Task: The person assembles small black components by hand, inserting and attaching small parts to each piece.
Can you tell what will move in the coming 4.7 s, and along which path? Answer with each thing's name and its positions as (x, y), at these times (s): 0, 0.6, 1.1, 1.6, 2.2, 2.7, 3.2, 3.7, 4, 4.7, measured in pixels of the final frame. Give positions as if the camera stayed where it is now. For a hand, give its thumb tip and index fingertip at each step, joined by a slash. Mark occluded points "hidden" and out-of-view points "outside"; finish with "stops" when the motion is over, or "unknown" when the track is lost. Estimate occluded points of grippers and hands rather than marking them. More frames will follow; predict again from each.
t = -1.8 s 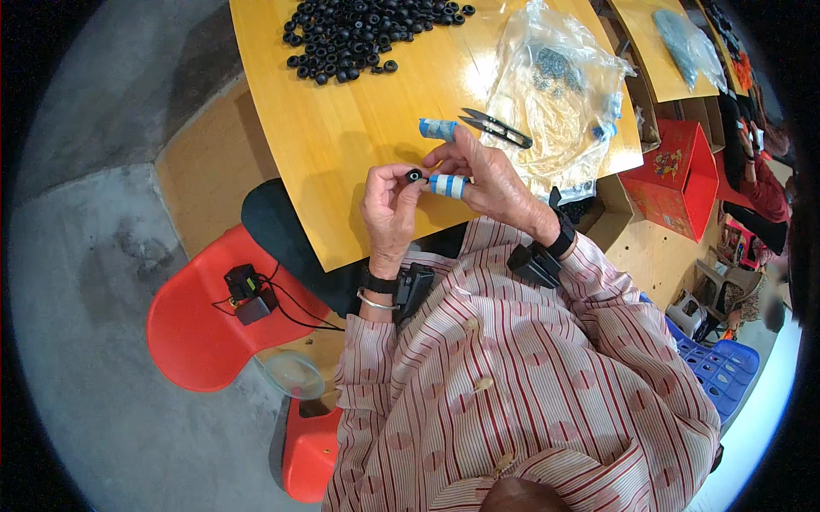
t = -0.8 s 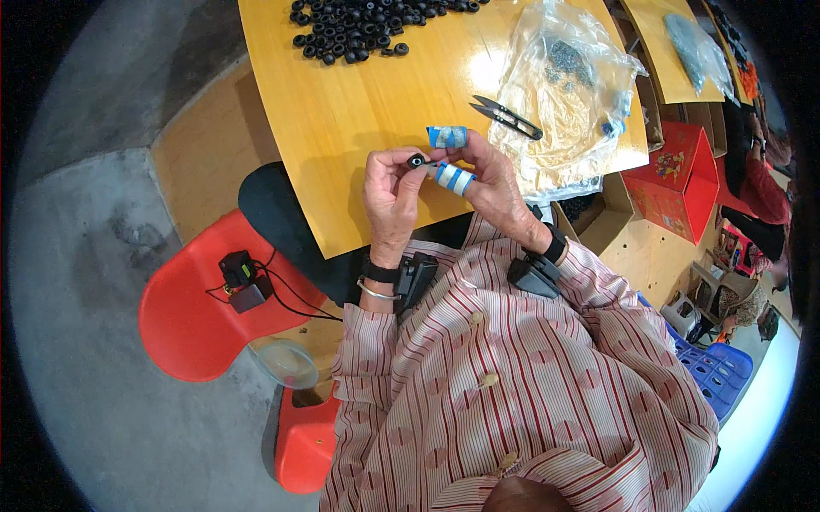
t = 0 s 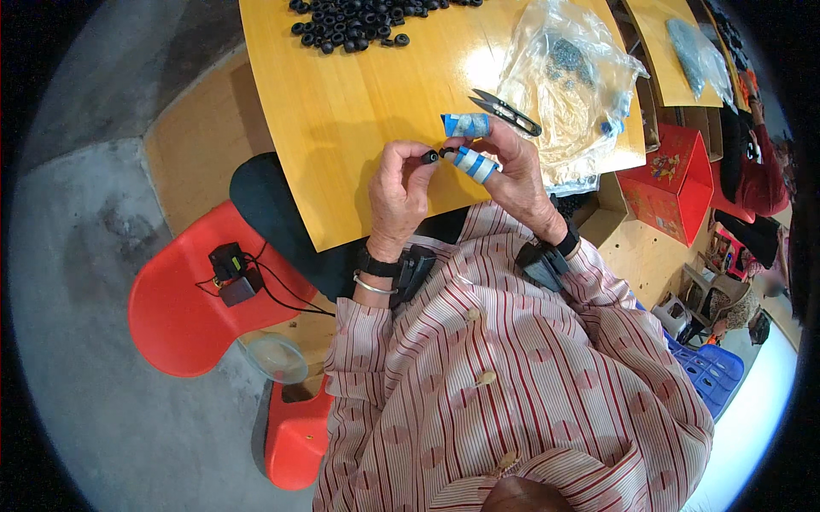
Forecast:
black plastic ring with metal insert: (430, 156) (435, 157) (436, 158) (439, 162) (438, 166) (438, 169) (438, 172) (441, 200) (450, 212) (457, 223)
small black plastic cap: (446, 151) (448, 155) (446, 154) (448, 158) (448, 165) (448, 166) (446, 170) hidden hidden hidden
right hand: (458, 157)/(451, 125) (460, 163)/(449, 131) (457, 163)/(448, 132) (454, 166)/(448, 129) (455, 167)/(452, 133) (458, 171)/(451, 140) (457, 180)/(455, 150) (446, 216)/(440, 187) (446, 233)/(440, 201) (441, 260)/(445, 236)

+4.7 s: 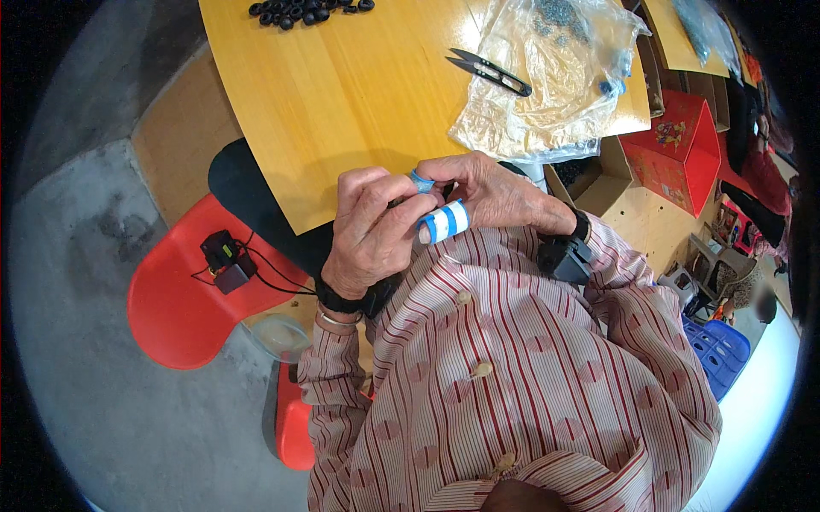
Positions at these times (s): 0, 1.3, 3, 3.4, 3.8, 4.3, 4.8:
black plastic ring with metal insert: (438, 196) (424, 192) stops
left hand: (418, 217)/(427, 199) (403, 214)/(406, 179) (411, 197)/(394, 168) (416, 201)/(400, 170) (416, 198)/(404, 168) (416, 200)/(410, 172) (434, 232)/(408, 168)
right hand: (422, 238)/(427, 211) (417, 228)/(434, 193) (426, 213)/(414, 187) (431, 212)/(420, 184) (424, 218)/(415, 185) (424, 221)/(416, 192) (423, 223)/(423, 189)

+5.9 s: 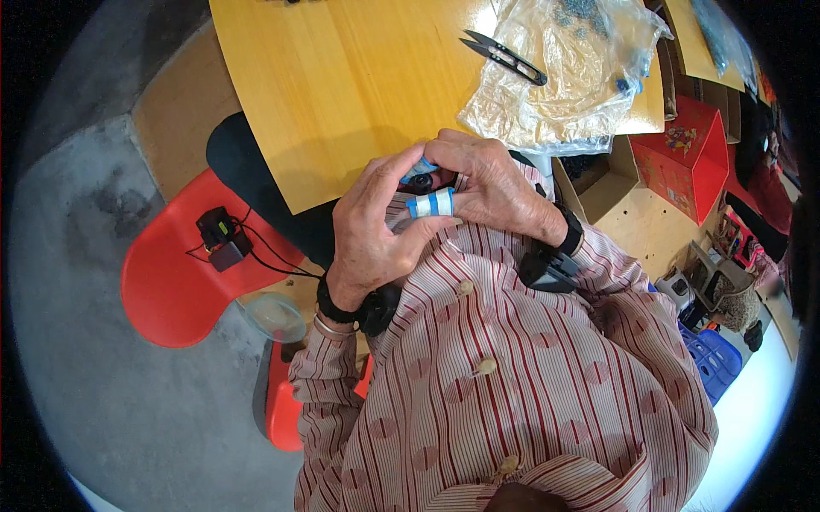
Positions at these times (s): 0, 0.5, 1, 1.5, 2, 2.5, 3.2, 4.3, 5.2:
left hand: (449, 222)/(418, 148) (445, 221)/(416, 152) (443, 222)/(415, 152) (447, 226)/(416, 155) (443, 224)/(414, 155) (442, 223)/(415, 160) (449, 224)/(424, 158) (346, 194)/(340, 162) (320, 200)/(296, 186)
right hand: (419, 215)/(423, 168) (414, 217)/(418, 173) (415, 213)/(415, 173) (421, 214)/(411, 174) (413, 220)/(413, 175) (419, 214)/(415, 177) (428, 213)/(423, 175) (648, 151)/(653, 143) (651, 93)/(653, 85)

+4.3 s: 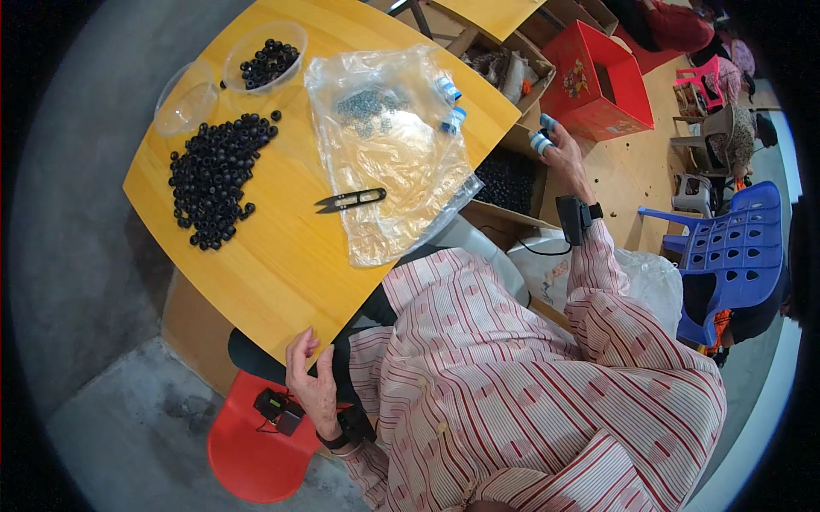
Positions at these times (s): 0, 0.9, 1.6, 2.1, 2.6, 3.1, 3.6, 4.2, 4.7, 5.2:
left hand: (326, 350)/(309, 333) (316, 360)/(297, 357) (306, 349)/(293, 348) (287, 338)/(281, 336) (278, 341)/(282, 342) (287, 330)/(285, 333) (303, 338)/(283, 342) (310, 337)/(294, 351) (320, 333)/(311, 355) (288, 301)/(280, 309)
right hand: (535, 135)/(537, 122) (499, 85)/(497, 74) (497, 73)/(501, 65) (497, 73)/(502, 73) (496, 73)/(503, 90) (498, 65)/(504, 78) (497, 60)/(503, 72) (488, 59)/(495, 69) (497, 64)/(502, 68) (520, 63)/(527, 57)

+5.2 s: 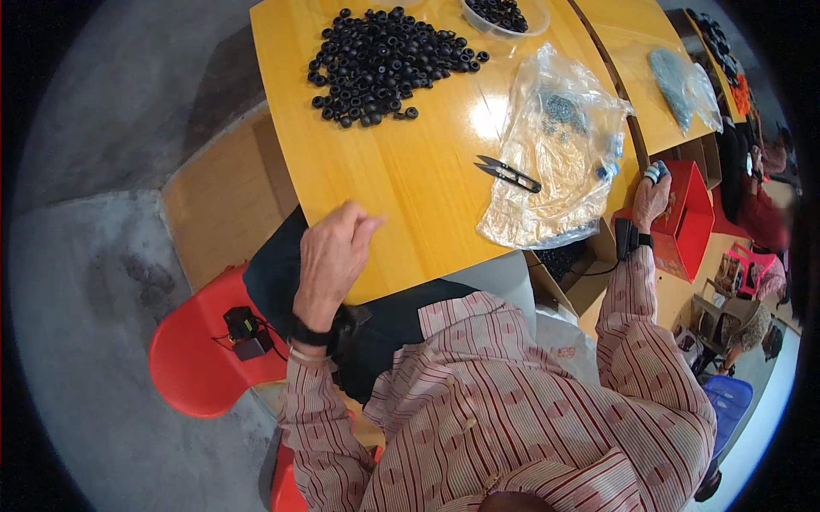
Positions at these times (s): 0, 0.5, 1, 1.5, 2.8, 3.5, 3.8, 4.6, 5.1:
black plastic ring: (411, 113) (412, 161) (413, 212) (397, 227) (412, 245) (407, 250) (405, 247) (365, 276) (364, 269)
tiny metal insert: hidden hidden hidden hidden (417, 247) (411, 248) (409, 245) (367, 275) (366, 267)
left hand: (380, 221)/(359, 224) (421, 125)/(412, 109) (415, 217)/(411, 205) (398, 234)/(397, 220) (418, 258)/(411, 235) (410, 261)/(409, 240) (406, 256)/(407, 239) (368, 284)/(363, 267) (372, 279)/(364, 261)
right hand: (654, 168)/(658, 167) (644, 204)/(648, 192) (580, 152)/(583, 137) (569, 149)/(572, 132) (428, 250)/(413, 211) (430, 258)/(411, 226) (424, 264)/(409, 235) (418, 124)/(409, 102) (418, 142)/(410, 112)

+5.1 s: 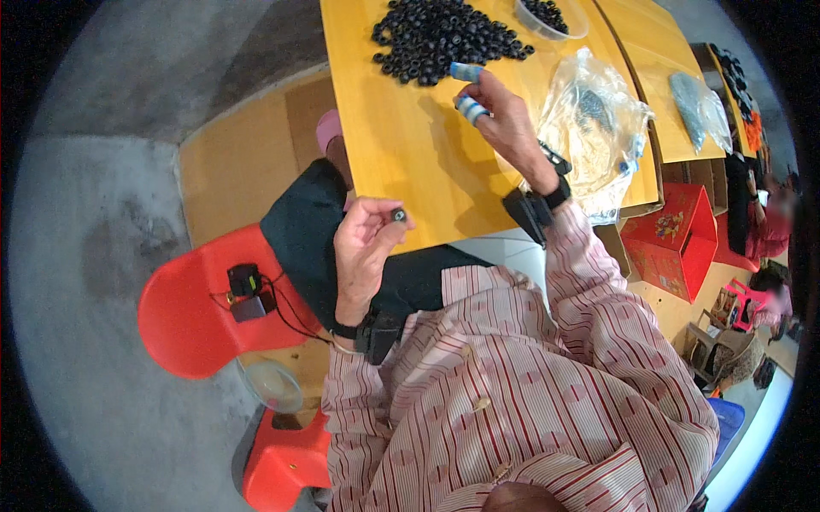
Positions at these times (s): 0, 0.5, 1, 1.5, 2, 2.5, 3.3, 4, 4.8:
black plastic ring: (398, 215) (428, 246) (433, 270) (437, 274) (454, 281) (458, 280) (458, 279) (457, 284) (455, 288)
small black plastic cap: hidden (447, 239) (441, 267) (444, 279) (469, 283) (474, 286) (468, 284) stops
tiny metal insert: (400, 215) (430, 245) (439, 257) (447, 268) (456, 279) (462, 279) hidden hidden hidden
left hand: (404, 227)/(398, 208) (439, 258)/(418, 235) (448, 281)/(422, 260) (442, 288)/(433, 262) (456, 293)/(445, 274) (462, 293)/(449, 275) (465, 291)/(451, 274) (457, 288)/(451, 277) (453, 291)/(453, 282)
right hand: (463, 108)/(459, 80) (462, 241)/(442, 182) (453, 265)/(435, 209) (456, 279)/(438, 231) (483, 285)/(467, 230) (490, 284)/(474, 240) (480, 287)/(472, 241) (475, 290)/(467, 237) (469, 291)/(455, 237)

